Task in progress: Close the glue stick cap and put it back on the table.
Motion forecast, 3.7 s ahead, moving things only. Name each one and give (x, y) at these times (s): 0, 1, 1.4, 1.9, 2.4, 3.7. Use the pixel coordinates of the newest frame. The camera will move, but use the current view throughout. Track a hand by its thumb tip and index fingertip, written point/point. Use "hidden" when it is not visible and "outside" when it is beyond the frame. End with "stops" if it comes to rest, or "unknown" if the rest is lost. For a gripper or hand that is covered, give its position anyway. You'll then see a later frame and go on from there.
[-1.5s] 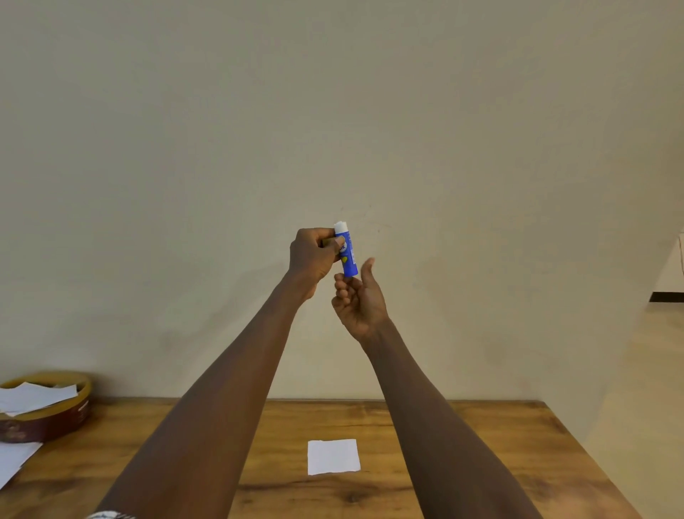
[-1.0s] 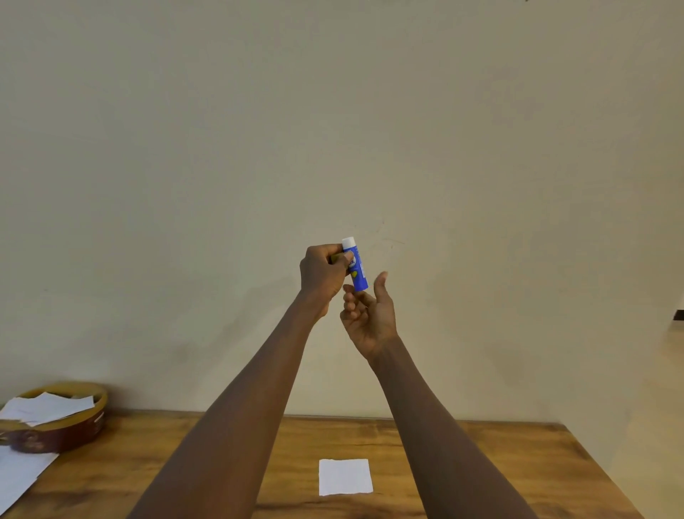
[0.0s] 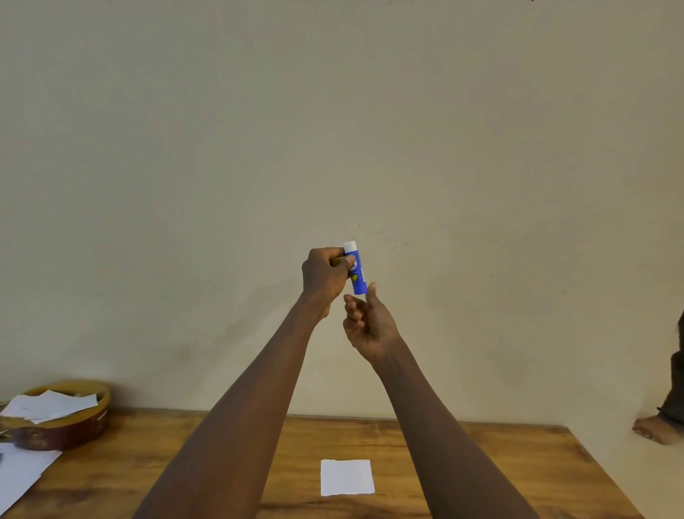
blue glue stick: (356, 270) (364, 275) (365, 288) (359, 283) (362, 299) (434, 473)
yellow glue stick cap: hidden hidden (346, 252) (351, 259) (358, 278) (435, 463)
left hand: (348, 258)/(348, 257) (358, 264)/(357, 261) (353, 246)/(342, 238) (356, 251)/(357, 241) (359, 268)/(367, 262) (399, 449)/(379, 417)
right hand: (375, 283)/(345, 294) (372, 288)/(358, 285) (371, 303)/(366, 300) (363, 298)/(359, 297) (362, 313)/(359, 310) (427, 483)/(430, 470)

